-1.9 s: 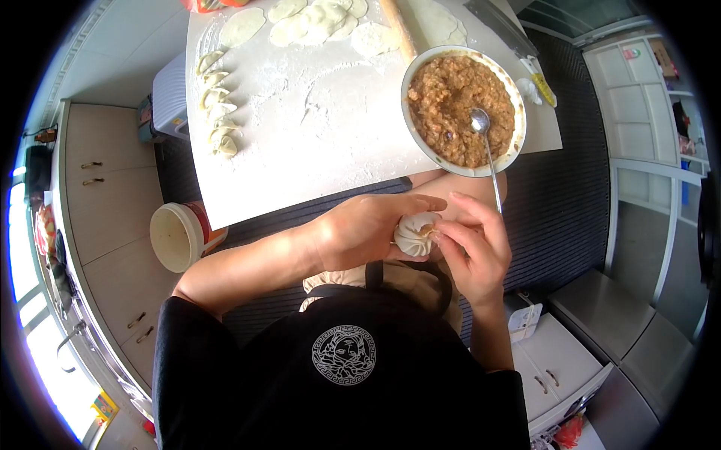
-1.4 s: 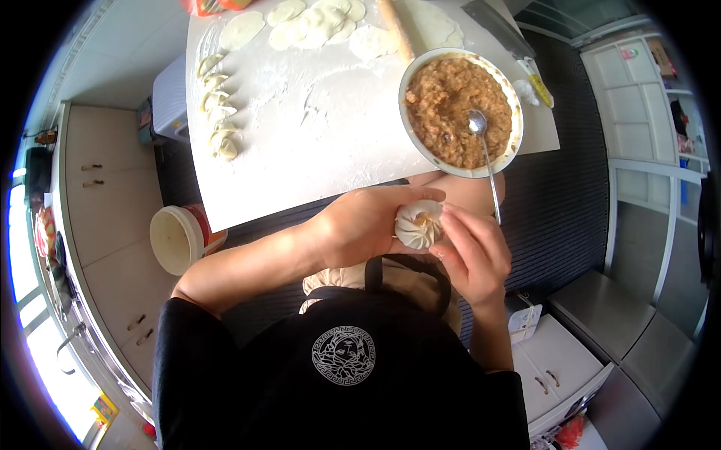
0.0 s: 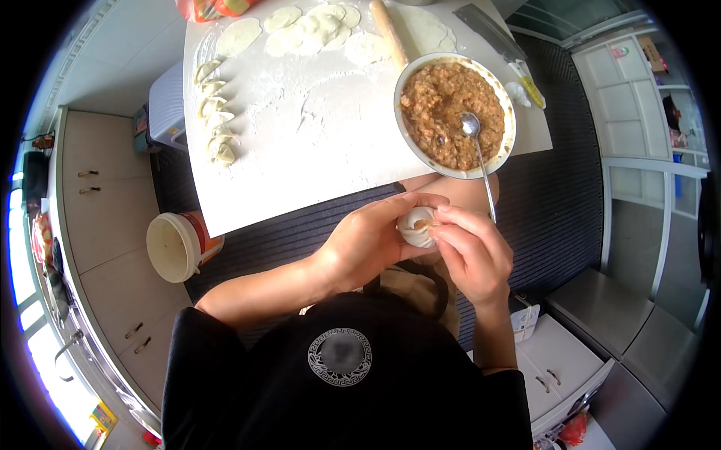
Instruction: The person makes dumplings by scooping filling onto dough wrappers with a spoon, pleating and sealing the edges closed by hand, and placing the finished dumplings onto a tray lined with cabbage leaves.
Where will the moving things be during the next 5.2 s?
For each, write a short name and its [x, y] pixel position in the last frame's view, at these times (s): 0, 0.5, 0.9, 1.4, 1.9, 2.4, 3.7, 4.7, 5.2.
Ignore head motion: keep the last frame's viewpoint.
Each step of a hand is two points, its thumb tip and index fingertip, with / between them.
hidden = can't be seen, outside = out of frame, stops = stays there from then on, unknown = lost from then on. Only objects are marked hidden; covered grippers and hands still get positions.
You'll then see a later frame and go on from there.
pleated round dumpling: [418, 226] [422, 228] [423, 211] [427, 214] [416, 217] [399, 236] [376, 205] [382, 216] [380, 214]
left hand: [409, 192]/[444, 202] [415, 198]/[441, 201] [406, 187]/[438, 181] [396, 175]/[440, 185] [381, 165]/[426, 188] [437, 194]/[443, 199] [338, 160]/[400, 150] [368, 181]/[410, 168] [366, 178]/[408, 169]
right hand: [437, 231]/[443, 222] [436, 228]/[440, 220] [421, 236]/[458, 183] [399, 230]/[432, 174] [400, 224]/[430, 176] [455, 185]/[383, 190] [412, 212]/[411, 183] [407, 224]/[409, 213] [406, 219]/[409, 202]

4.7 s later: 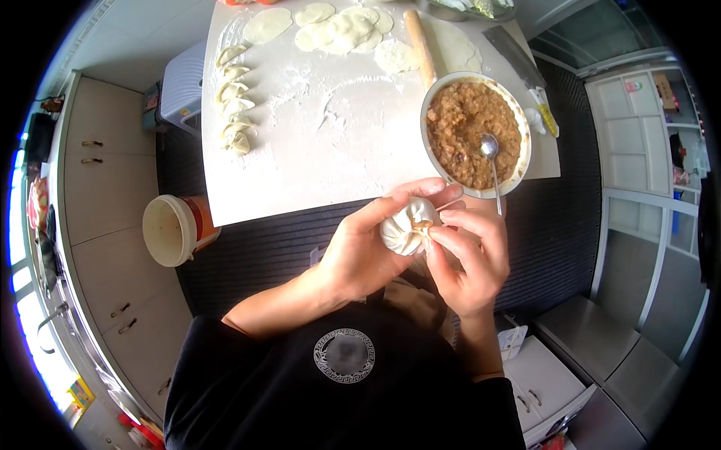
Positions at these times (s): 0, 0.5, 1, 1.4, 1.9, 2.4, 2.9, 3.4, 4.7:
pleated round dumpling: [409, 227] [407, 225] [408, 228] [409, 238] [409, 245] [405, 255] [405, 252] [412, 248] [414, 258]
left hand: [400, 191]/[442, 184] [398, 188]/[438, 185] [404, 196]/[443, 194] [416, 203]/[450, 204] [419, 208]/[451, 214] [428, 221]/[451, 232] [429, 210]/[444, 246] [422, 200]/[445, 234] [447, 185]/[450, 261]
right hand: [431, 237]/[437, 227] [429, 233]/[437, 216] [432, 234]/[434, 226] [434, 242]/[439, 229] [433, 247]/[437, 236] [427, 256]/[430, 242] [427, 257]/[429, 242] [433, 257]/[434, 245] [432, 267]/[429, 252]

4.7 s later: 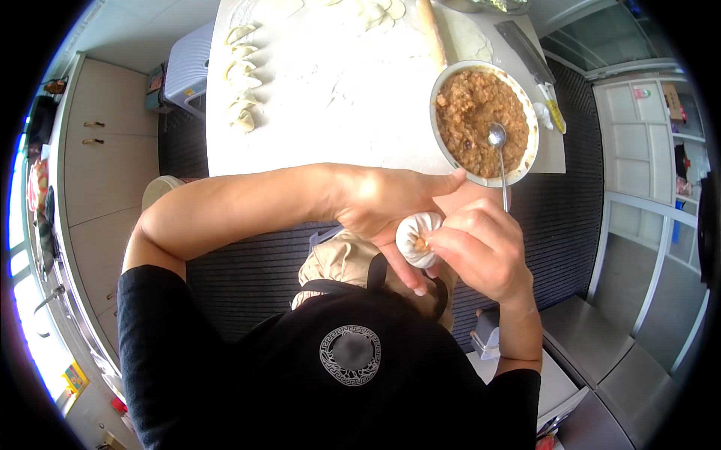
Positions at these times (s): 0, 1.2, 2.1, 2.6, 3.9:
pleated round dumpling: [420, 240] [435, 160] outside outside outside
left hand: [457, 167]/[456, 246] [417, 108]/[473, 132] outside outside outside
right hand: [438, 250]/[437, 234] [432, 199]/[488, 120] outside [543, 40]/[539, 31] [552, 54]/[548, 43]

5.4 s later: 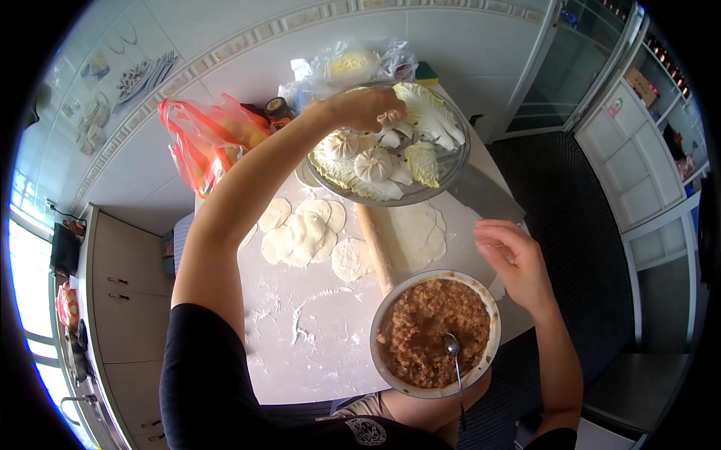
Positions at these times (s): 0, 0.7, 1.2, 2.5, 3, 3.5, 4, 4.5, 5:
pleated round dumpling: [388, 115] [387, 113] [382, 109] [428, 149] [422, 155] [420, 155] [418, 151] [422, 157] [422, 157]
left hand: [377, 126]/[400, 119] [382, 122]/[399, 120] [378, 115]/[395, 111] [425, 162]/[437, 149] [408, 161]/[439, 137] [402, 151]/[429, 138] [393, 151]/[412, 125] [256, 220]/[258, 212] [372, 260]/[394, 253]
right hand: [483, 249]/[478, 232] [465, 215]/[456, 206] [408, 101]/[399, 119] [449, 139]/[443, 156] [445, 169]/[445, 160] [436, 168]/[443, 161] [426, 160]/[438, 145] [486, 305]/[485, 288] [438, 224]/[439, 213]

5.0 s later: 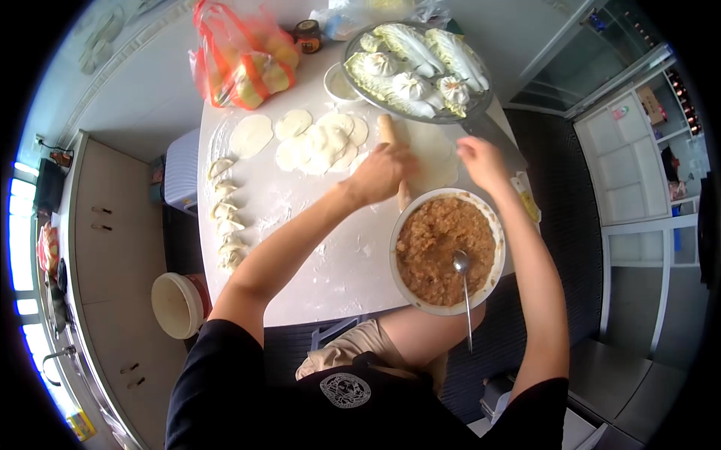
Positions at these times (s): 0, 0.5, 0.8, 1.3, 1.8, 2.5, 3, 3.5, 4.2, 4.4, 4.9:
large round dough wrapper: [433, 157] [433, 157] [426, 155] [381, 206] [327, 258] [333, 265] [358, 248] [369, 250] [352, 249] [339, 262] [344, 273]
metal spoon: [466, 292] [466, 292] [466, 292] [466, 292] [466, 292] [464, 259] [430, 276] [420, 281] [391, 275] [365, 279] [374, 303]
left hand: [395, 172]/[416, 169] [382, 186]/[404, 175] [358, 196]/[383, 183] [359, 182]/[380, 169] [285, 231]/[336, 216] [303, 244]/[340, 223] [333, 229]/[370, 210] [341, 235]/[373, 217] [330, 234]/[357, 216] [311, 246]/[340, 225] [310, 251]/[349, 236]
right hand: [458, 151]/[459, 143] [433, 134]/[443, 129] [436, 136]/[443, 134] [386, 154]/[383, 146] [483, 280]/[493, 257] [470, 288]/[471, 278] [432, 308]/[434, 294] [423, 310]/[422, 295] [399, 314]/[396, 297] [374, 327]/[370, 314] [387, 356]/[387, 345]

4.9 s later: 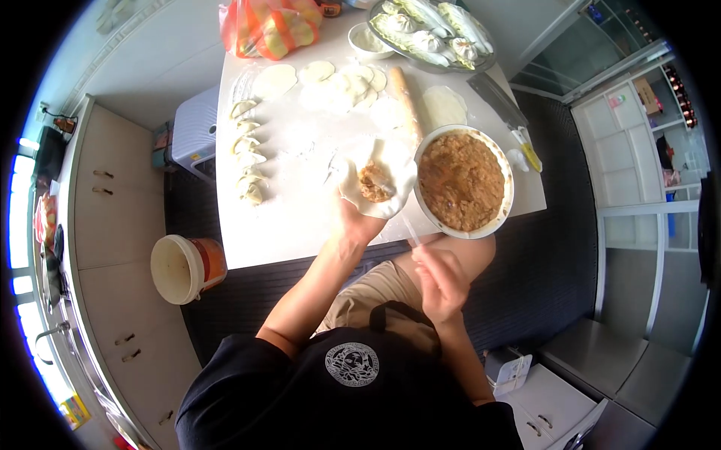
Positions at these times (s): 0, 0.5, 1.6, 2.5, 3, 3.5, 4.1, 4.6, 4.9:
large round dough wrapper: [376, 179] [369, 176] [373, 176] [380, 197] [370, 186] [371, 175] [386, 172] [405, 178] [405, 179]
metal spoon: [402, 216] [445, 207] [389, 204] [463, 214] [469, 199] [451, 201] [478, 195] [454, 197] [454, 196]
left hand: [345, 158]/[381, 148] [347, 158]/[372, 147] [348, 155]/[375, 146] [346, 162]/[390, 155] [346, 161]/[377, 153] [350, 153]/[378, 144] [361, 144]/[393, 136] [383, 150]/[415, 145] [383, 152]/[416, 146]
right hand: [419, 264]/[421, 247] [453, 234]/[450, 222] [404, 252]/[402, 236] [455, 258]/[462, 238] [475, 229]/[476, 219] [466, 223]/[463, 216] [513, 229]/[502, 217] [500, 234]/[488, 223] [500, 233]/[487, 223]

